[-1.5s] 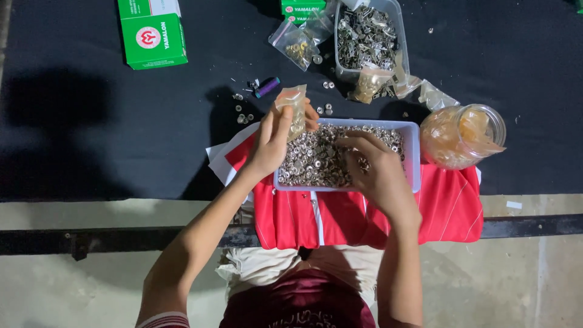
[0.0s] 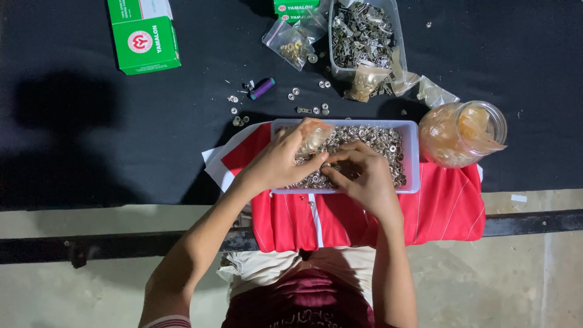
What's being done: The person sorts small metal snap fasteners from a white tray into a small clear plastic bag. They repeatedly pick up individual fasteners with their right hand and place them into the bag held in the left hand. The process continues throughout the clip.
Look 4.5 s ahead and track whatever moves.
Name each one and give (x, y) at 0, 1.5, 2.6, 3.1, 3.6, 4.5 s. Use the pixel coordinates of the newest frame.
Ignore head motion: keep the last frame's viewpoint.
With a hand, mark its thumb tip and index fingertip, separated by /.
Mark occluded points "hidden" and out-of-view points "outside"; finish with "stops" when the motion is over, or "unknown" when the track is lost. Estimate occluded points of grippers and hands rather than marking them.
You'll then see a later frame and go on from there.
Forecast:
small clear plastic bag of fasteners: (312, 138) (312, 149) (308, 146) (306, 149) (304, 153) (315, 152)
left hand: (314, 160)/(313, 137) (317, 165)/(318, 144) (327, 158)/(324, 138) (327, 157)/(325, 137) (326, 159)/(326, 143) (317, 164)/(326, 145)
right hand: (326, 171)/(328, 160) (343, 165)/(340, 150) (332, 157)/(332, 152) (329, 158)/(327, 142) (331, 164)/(333, 147) (328, 159)/(326, 150)

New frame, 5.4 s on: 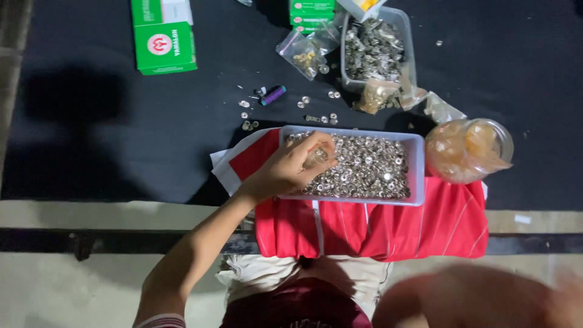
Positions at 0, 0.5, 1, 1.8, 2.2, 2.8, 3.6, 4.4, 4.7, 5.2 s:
small clear plastic bag of fasteners: (317, 155) (322, 147) (313, 140) (313, 136) (314, 131) (310, 128) (332, 162) (316, 136) (314, 146) (305, 140)
left hand: (334, 162)/(333, 149) (330, 153)/(329, 142) (326, 145)/(329, 130) (327, 144)/(318, 130) (324, 140)/(320, 119) (328, 138)/(316, 120) (339, 171)/(343, 149) (329, 145)/(328, 130) (333, 155)/(327, 139) (315, 143)/(314, 134)
right hand: (452, 264)/(509, 255) (333, 171)/(342, 148) (339, 160)/(341, 142) (341, 154)/(340, 142) (324, 177)/(327, 161) (326, 173)/(324, 166) (349, 165)/(359, 156) (340, 157)/(348, 143) (335, 157)/(339, 146) (332, 166)/(337, 150)

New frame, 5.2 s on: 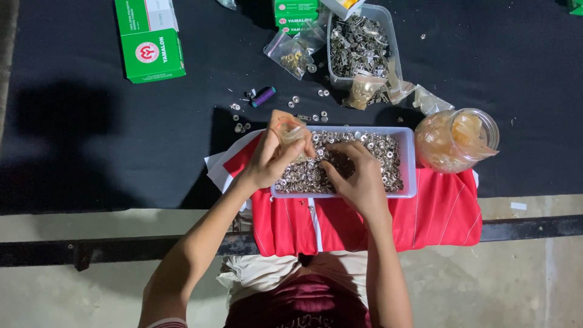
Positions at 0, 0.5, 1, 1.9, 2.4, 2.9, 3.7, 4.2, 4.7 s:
small clear plastic bag of fasteners: (294, 140) (303, 137) (312, 144) (301, 136) (304, 134) (300, 136) (308, 137) (299, 134) (307, 141)
left hand: (304, 143)/(303, 134) (311, 146)/(304, 132) (319, 154)/(324, 130) (317, 148)/(313, 113) (317, 145)/(316, 116) (319, 151)/(311, 115) (320, 150)/(316, 132) (318, 142)/(311, 128) (318, 142)/(321, 127)
right hand: (323, 165)/(327, 150) (334, 155)/(332, 147) (339, 152)/(336, 143) (329, 161)/(325, 154) (459, 195)/(473, 204) (341, 174)/(344, 158) (317, 165)/(324, 147) (325, 159)/(319, 143) (323, 158)/(320, 151)

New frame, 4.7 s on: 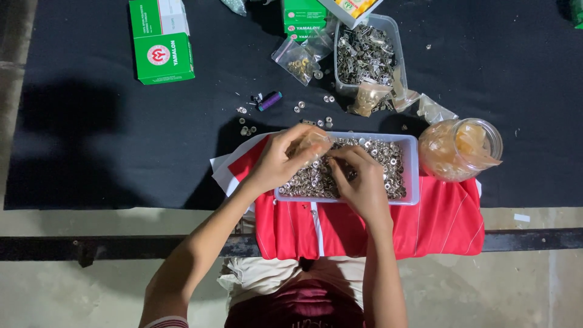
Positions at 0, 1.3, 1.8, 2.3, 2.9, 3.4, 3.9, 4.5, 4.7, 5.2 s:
small clear plastic bag of fasteners: (312, 145) (321, 146) (322, 142) (323, 145) (352, 151) (352, 155) (350, 154) (355, 159) (354, 160) (320, 133)
left hand: (323, 146)/(326, 132) (328, 157)/(330, 119) (331, 155)/(333, 117) (333, 158)/(330, 118) (357, 165)/(366, 138) (361, 169)/(367, 139) (348, 168)/(367, 139) (366, 175)/(369, 146) (365, 180)/(375, 149) (308, 111)/(340, 107)
right hand: (328, 162)/(325, 155) (382, 155)/(384, 148) unknown

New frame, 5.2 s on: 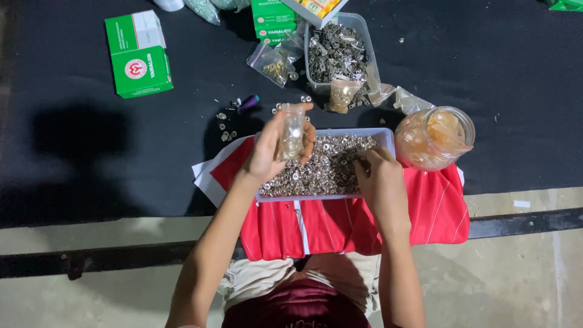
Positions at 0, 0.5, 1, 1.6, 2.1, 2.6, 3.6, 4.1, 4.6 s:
small clear plastic bag of fasteners: (291, 132) (315, 142) (309, 141) (306, 144) (313, 145) (314, 144) (308, 145) (306, 143) (318, 153)
left hand: (276, 112)/(310, 106) (324, 152)/(324, 125) (318, 146)/(320, 129) (299, 126)/(324, 122) (316, 141)/(328, 126) (320, 146)/(328, 131) (328, 153)/(330, 131) (327, 149)/(327, 128) (334, 167)/(337, 140)
right hand: (358, 163)/(359, 155) (345, 149)/(341, 140) (347, 151)/(345, 138) (365, 177)/(362, 165) (356, 176)/(358, 170) (349, 161)/(348, 156) (331, 155)/(331, 144) (337, 152)/(339, 141) (335, 154)/(338, 145)

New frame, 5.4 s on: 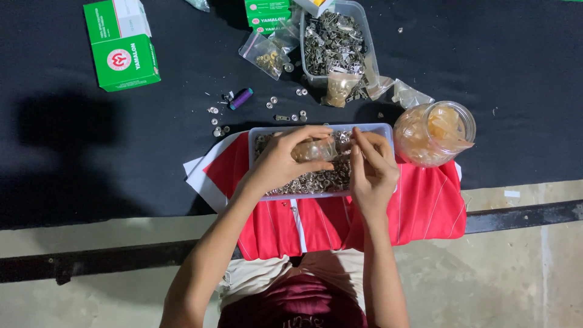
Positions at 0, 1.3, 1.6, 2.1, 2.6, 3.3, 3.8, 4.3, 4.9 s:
small clear plastic bag of fasteners: (314, 150) (320, 144) (289, 118) (268, 119) (282, 132) (299, 140) (274, 129) (263, 123) (260, 121)
left hand: (333, 171)/(334, 132) (323, 161)/(326, 124) (286, 125)/(295, 106) (271, 117)/(282, 105) (274, 118)/(297, 107) (316, 154)/(314, 132) (280, 118)/(279, 108) (235, 108)/(266, 92) (231, 111)/(263, 88)
right hand: (356, 144)/(357, 127) (329, 140)/(341, 129) (342, 125)/(340, 115) (296, 172)/(289, 160) (294, 163)/(290, 156) (331, 134)/(325, 125) (321, 147)/(321, 136) (328, 146)/(326, 134) (285, 180)/(294, 141)

